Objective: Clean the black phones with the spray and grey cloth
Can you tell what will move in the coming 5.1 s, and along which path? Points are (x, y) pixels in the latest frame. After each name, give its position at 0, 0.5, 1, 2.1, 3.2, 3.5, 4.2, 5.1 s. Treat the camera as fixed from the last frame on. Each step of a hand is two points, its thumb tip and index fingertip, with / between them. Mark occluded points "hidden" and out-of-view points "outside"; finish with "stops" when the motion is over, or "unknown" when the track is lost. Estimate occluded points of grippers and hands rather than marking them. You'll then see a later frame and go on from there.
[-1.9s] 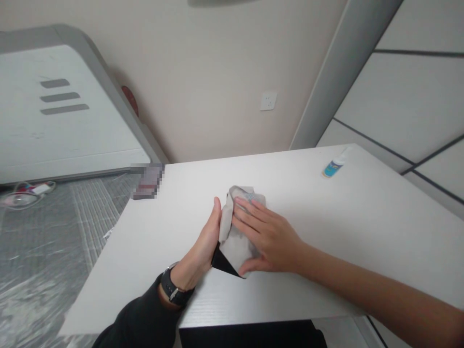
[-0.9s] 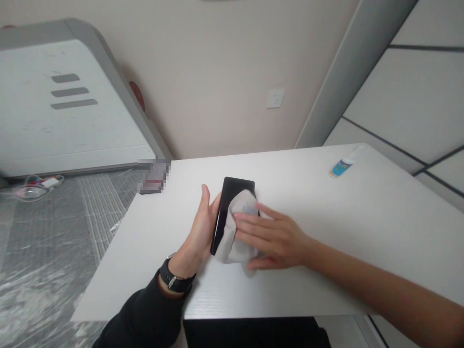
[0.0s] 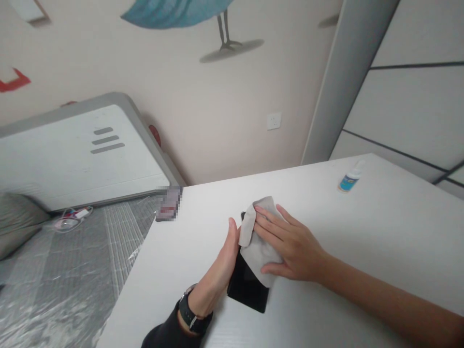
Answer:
white-backed phone with black screen: (254, 261) (251, 243) (247, 233) (263, 252) (268, 243) (256, 238) (251, 249) (246, 237)
grey cloth: (260, 240) (253, 244) (251, 250) (263, 231) (286, 224) (286, 226) (258, 224) (262, 235)
left hand: (235, 214)/(259, 212) (233, 215)/(260, 214) (220, 213)/(255, 207) (244, 217)/(264, 215) (268, 235)/(272, 228) (254, 226)/(262, 221) (239, 216)/(268, 228) (230, 216)/(257, 217)
right hand: (259, 281)/(248, 227) (245, 269)/(239, 228) (243, 302)/(236, 238) (248, 267)/(244, 226) (280, 216)/(279, 225) (288, 217)/(290, 233) (269, 251)/(254, 240) (271, 256)/(257, 240)

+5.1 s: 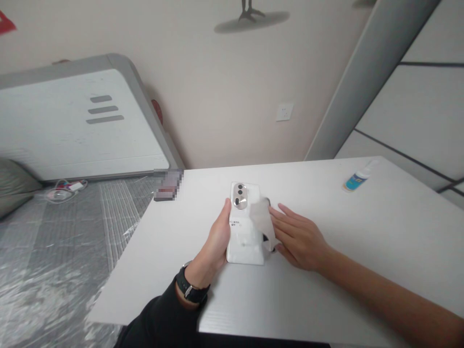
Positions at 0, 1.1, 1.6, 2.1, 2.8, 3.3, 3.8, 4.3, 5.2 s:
white-backed phone with black screen: (246, 223) (259, 250) (257, 249) (255, 248) (254, 243) (250, 234) (252, 238) (262, 233) (262, 231)
grey cloth: (264, 222) (270, 207) (267, 223) (271, 214) (296, 207) (280, 213) (268, 207) (267, 203) (260, 213)
left hand: (231, 201)/(258, 205) (249, 206)/(278, 224) unknown
right hand: (271, 243)/(258, 227) (275, 233)/(258, 222) (275, 241)/(259, 232) (275, 238)/(260, 227) (315, 186)/(268, 204) (301, 209)/(257, 203) (275, 253)/(257, 207) (278, 219)/(263, 200) (274, 238)/(254, 223)

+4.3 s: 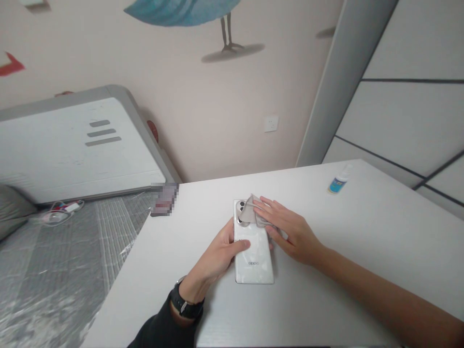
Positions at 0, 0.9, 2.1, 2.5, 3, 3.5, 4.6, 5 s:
white-backed phone with black screen: (252, 241) (252, 239) (248, 251) (242, 236) (249, 242) (224, 235) (246, 258) (248, 244)
grey cloth: (256, 212) (250, 221) (256, 225) (243, 259) (248, 244) (283, 214) (250, 256) (253, 235)
left hand: (259, 243)/(256, 214) (242, 258)/(253, 212) (232, 212)/(264, 220) (226, 210)/(259, 227) (240, 227)/(259, 227) (224, 208)/(235, 218) (232, 213)/(256, 217) (225, 210)/(250, 207)
right hand: (267, 226)/(252, 209) (265, 245)/(244, 231) (266, 233)/(253, 206) (256, 301)/(233, 283) (247, 289)/(232, 244) (291, 196)/(283, 205) (251, 307)/(235, 266) (249, 285)/(247, 251)

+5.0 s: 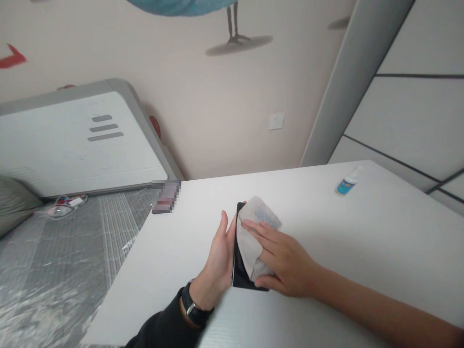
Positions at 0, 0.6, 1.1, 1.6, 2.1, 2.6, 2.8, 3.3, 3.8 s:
white-backed phone with black screen: (251, 246) (247, 241) (243, 237) (252, 248) (250, 246) (221, 223) (229, 223) (227, 222) (237, 221)
grey cloth: (256, 237) (253, 239) (251, 245) (256, 243) (257, 255) (250, 261) (255, 266) (257, 261) (256, 258)
left hand: (227, 210)/(253, 208) (225, 207)/(252, 204) (222, 204)/(248, 201) (235, 210)/(258, 207) (231, 214)/(257, 212) (199, 206)/(209, 192) (205, 206)/(214, 191) (203, 207)/(215, 191) (215, 213)/(217, 190)
right hand: (251, 289)/(249, 252) (246, 320)/(248, 263) (246, 328)/(242, 254) (245, 314)/(246, 234) (245, 333)/(241, 249) (256, 242)/(240, 221) (251, 244)/(243, 237) (270, 267)/(246, 242) (256, 243)/(253, 251)

